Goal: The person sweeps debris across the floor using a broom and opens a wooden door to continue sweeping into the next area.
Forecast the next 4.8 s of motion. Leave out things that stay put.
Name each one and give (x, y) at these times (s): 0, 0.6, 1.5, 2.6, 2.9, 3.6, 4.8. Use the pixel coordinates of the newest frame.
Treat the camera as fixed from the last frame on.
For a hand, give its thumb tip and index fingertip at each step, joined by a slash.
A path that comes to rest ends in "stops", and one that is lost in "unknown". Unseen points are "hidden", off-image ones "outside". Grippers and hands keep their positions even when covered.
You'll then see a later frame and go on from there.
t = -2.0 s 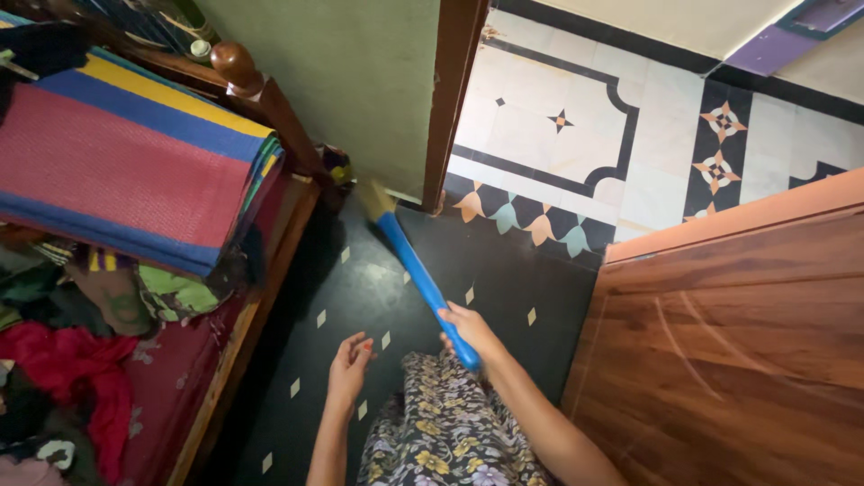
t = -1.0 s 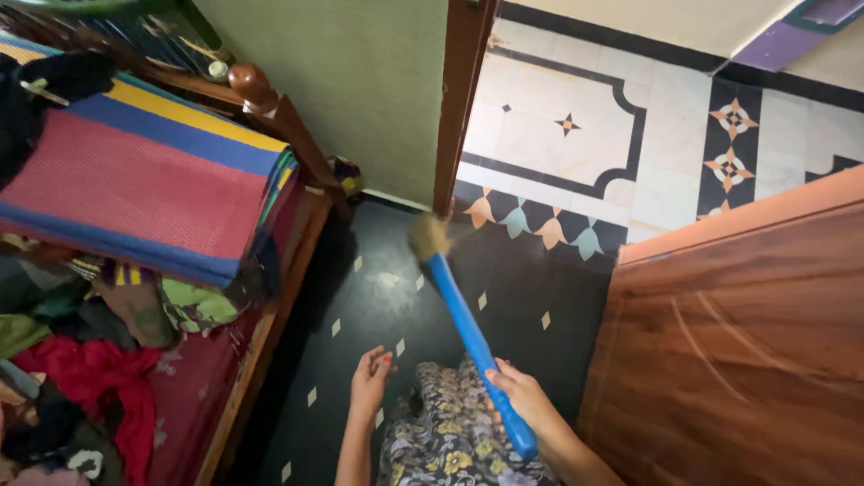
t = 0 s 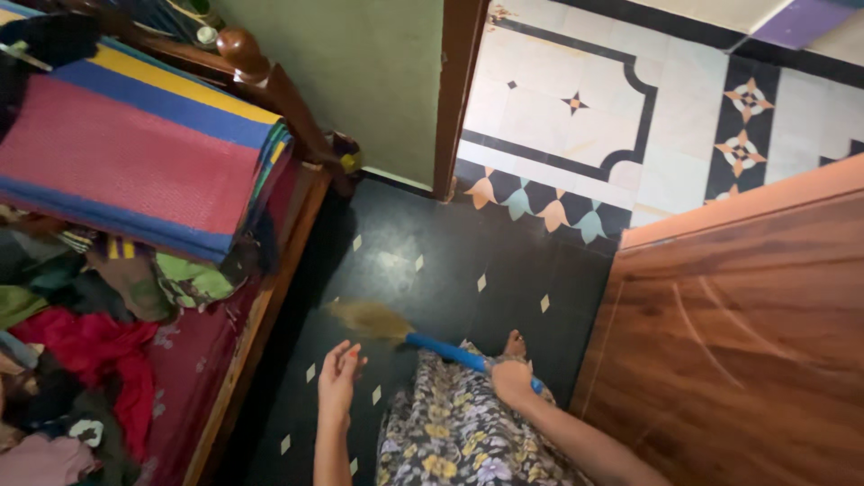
grass broom with blue handle: (432, 346) (514, 272) (529, 285) (569, 263) (550, 349) (478, 216) (536, 174)
left hand: (352, 356)/(349, 344) (386, 367)/(383, 355) (390, 340)/(389, 324) (440, 247)/(444, 236) (440, 225)/(447, 217) (405, 176)/(412, 175) (461, 174)/(463, 170)
right hand: (484, 358)/(501, 334) (562, 319)/(566, 329) (573, 329)/(575, 333) (597, 358)/(616, 344) (507, 435)/(509, 444) (421, 212)/(418, 217) (503, 228)/(510, 225)

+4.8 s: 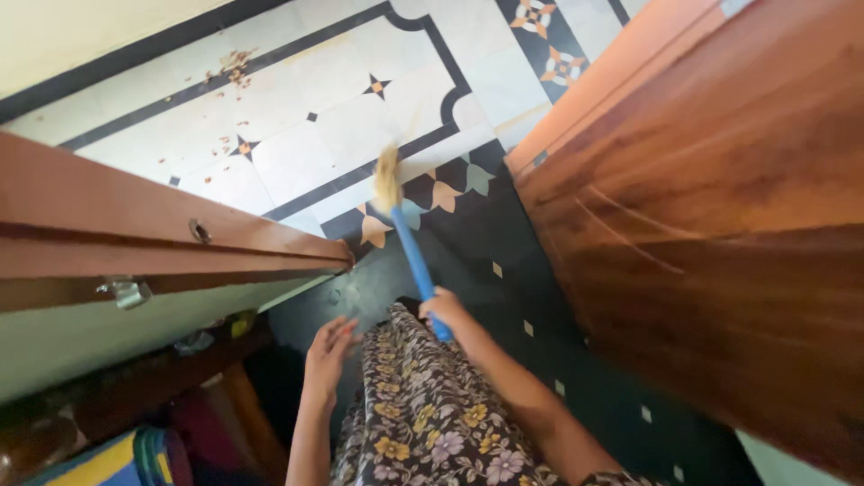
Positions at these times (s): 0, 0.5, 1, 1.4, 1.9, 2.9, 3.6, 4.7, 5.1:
grass broom with blue handle: (406, 240) (529, 286) (383, 224) (495, 218) (389, 175) (356, 131) (485, 173) (380, 151) (383, 148)
left hand: (346, 333)/(345, 319) (371, 313)/(370, 299) (360, 322)/(359, 309) (367, 276)/(371, 264) (341, 227)/(346, 222) (327, 234)/(331, 232) (387, 219)/(383, 217) (408, 251)/(402, 246) (401, 250)/(396, 246)
right hand: (421, 313)/(423, 301) (511, 333)/(519, 308) (420, 289)/(418, 270) (479, 281)/(483, 266) (393, 241)/(404, 220) (379, 182)/(383, 165) (529, 117)/(516, 126) (423, 121)/(426, 121) (467, 126)/(455, 120)

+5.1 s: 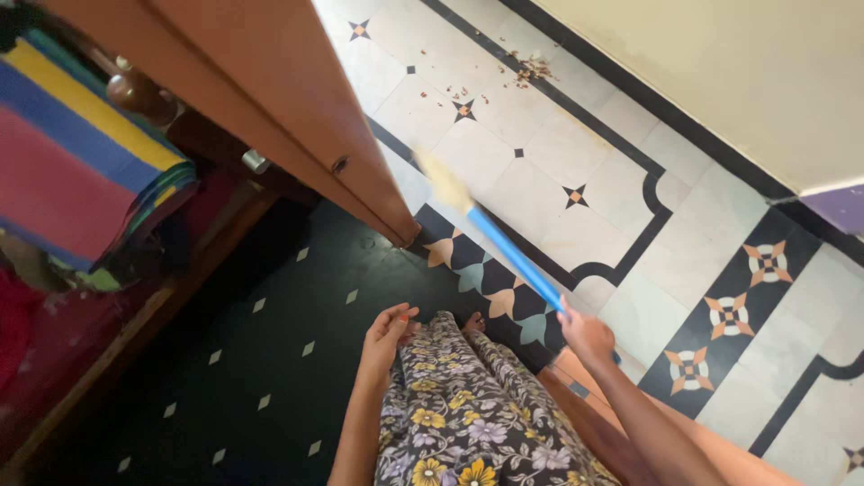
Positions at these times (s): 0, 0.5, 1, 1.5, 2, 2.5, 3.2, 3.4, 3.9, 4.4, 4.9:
grass broom with blue handle: (502, 243) (562, 245) (506, 245) (558, 158) (468, 170) (504, 104) (580, 116) (578, 120) (622, 177) (613, 170) (655, 138)
left hand: (403, 315)/(408, 306) (432, 281)/(437, 272) (467, 249)/(471, 243) (481, 175)/(485, 174) (471, 140)/(475, 141) (462, 142)/(464, 145) (531, 173)/(526, 173) (532, 182)/(527, 180) (546, 176)/(541, 174) (551, 161)/(545, 160) (540, 157)/(535, 156)
right hand: (559, 314)/(561, 299) (612, 273)/(611, 281) (557, 299)/(560, 287) (583, 217)/(589, 206) (523, 189)/(529, 197) (549, 164)/(553, 157) (617, 155)/(620, 143) (652, 177)/(652, 168) (688, 182)/(692, 194) (693, 209)/(692, 202) (716, 148)/(716, 155)

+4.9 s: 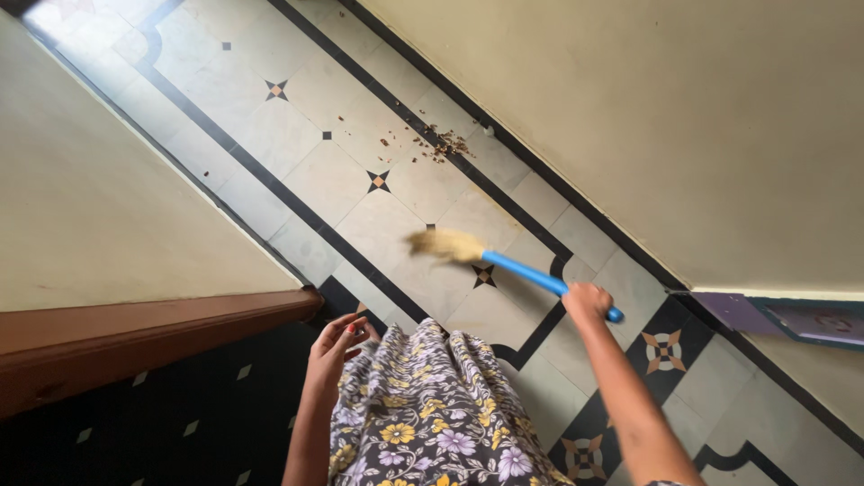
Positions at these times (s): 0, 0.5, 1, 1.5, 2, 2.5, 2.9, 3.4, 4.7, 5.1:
grass broom with blue handle: (516, 269) (522, 301) (432, 233) (484, 250) (472, 180) (489, 219) (453, 205) (471, 222) (447, 201) (387, 248)
left hand: (352, 324)/(356, 315) (351, 262)/(361, 256) (302, 215)/(313, 213) (326, 197)/(338, 196) (324, 199)/(334, 198) (348, 193)/(357, 192) (339, 198)/(349, 198) (319, 199)/(330, 198) stops
right hand: (568, 290)/(570, 294) (524, 369)/(524, 388) (402, 276)/(406, 281) (461, 307)/(464, 308) (452, 223)/(458, 226) (481, 282)/(491, 268) (444, 251)/(449, 254) (460, 259)/(465, 263) (482, 284)/(484, 284) (462, 281)/(461, 270)

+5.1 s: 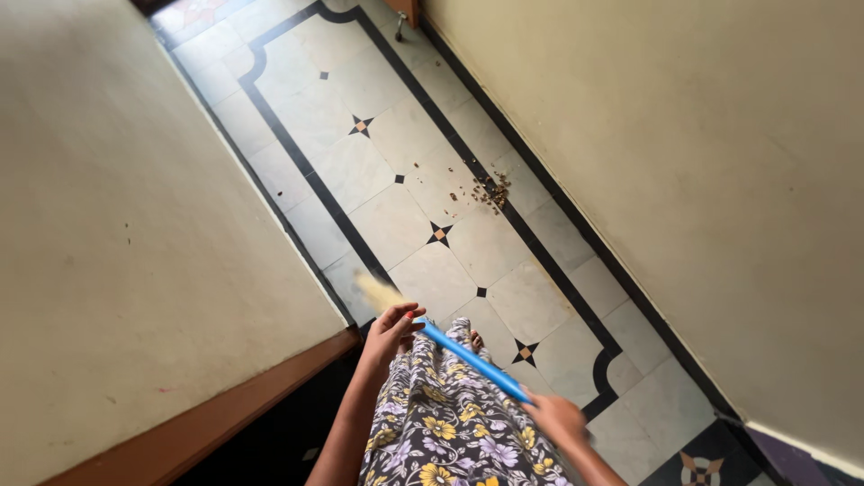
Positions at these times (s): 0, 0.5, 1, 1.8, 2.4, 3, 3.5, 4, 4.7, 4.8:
grass broom with blue handle: (454, 348) (506, 270) (412, 308) (374, 253) (435, 206) (310, 191) (406, 177) (318, 167) (359, 144) (326, 151)
left hand: (409, 314)/(415, 307) (387, 328)/(392, 320) (388, 318)/(393, 310) (328, 223)/(336, 220) (318, 213)/(322, 213) (284, 203)/(287, 203) (285, 186)/(292, 187) (272, 156)/(279, 159) (272, 119)/(282, 123) (272, 112)/(281, 116)
right hand: (526, 407)/(526, 391) (548, 319)/(549, 306) (468, 320)/(464, 315) (437, 289)/(436, 281) (461, 251)/(471, 258) (359, 207)/(367, 208) (434, 230)/(443, 225) (365, 174)/(374, 178) (409, 185)/(413, 180) (377, 178)/(378, 170)

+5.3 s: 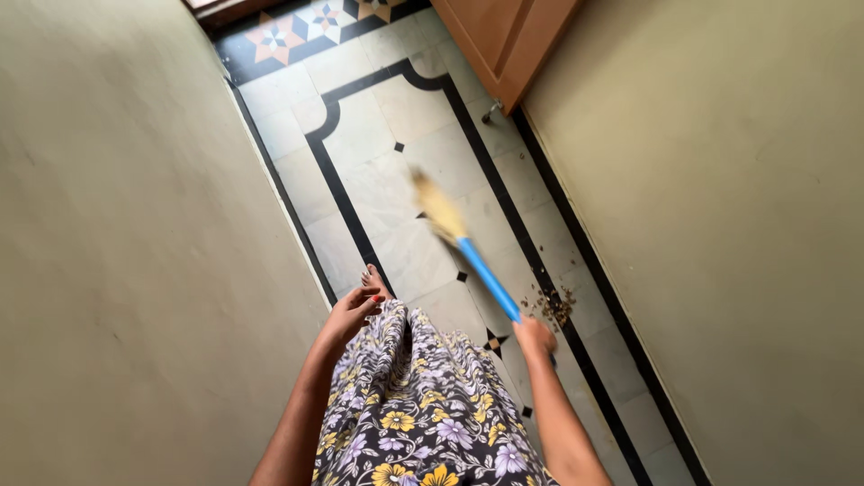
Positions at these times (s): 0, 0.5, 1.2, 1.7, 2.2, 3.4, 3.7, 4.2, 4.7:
grass broom with blue handle: (482, 269) (369, 253) (431, 205) (333, 162) (448, 189) (318, 82) (290, 57) (398, 62) (261, 8)
left hand: (374, 298)/(376, 290) (343, 232)/(344, 226) (328, 201)/(335, 202) (300, 183)/(308, 182) (294, 162)/(304, 163) (251, 80)/(261, 84) (241, 70)/(250, 75) (259, 64)/(267, 68) (222, 9)/(235, 9)
right hand: (511, 320)/(518, 319) (420, 301)/(421, 291) (457, 275)/(464, 271) (376, 193)/(388, 204) (452, 236)/(464, 234) (367, 122)/(374, 122) (336, 74)/(342, 82) (407, 107)/(422, 102) (307, 23)/(312, 29)

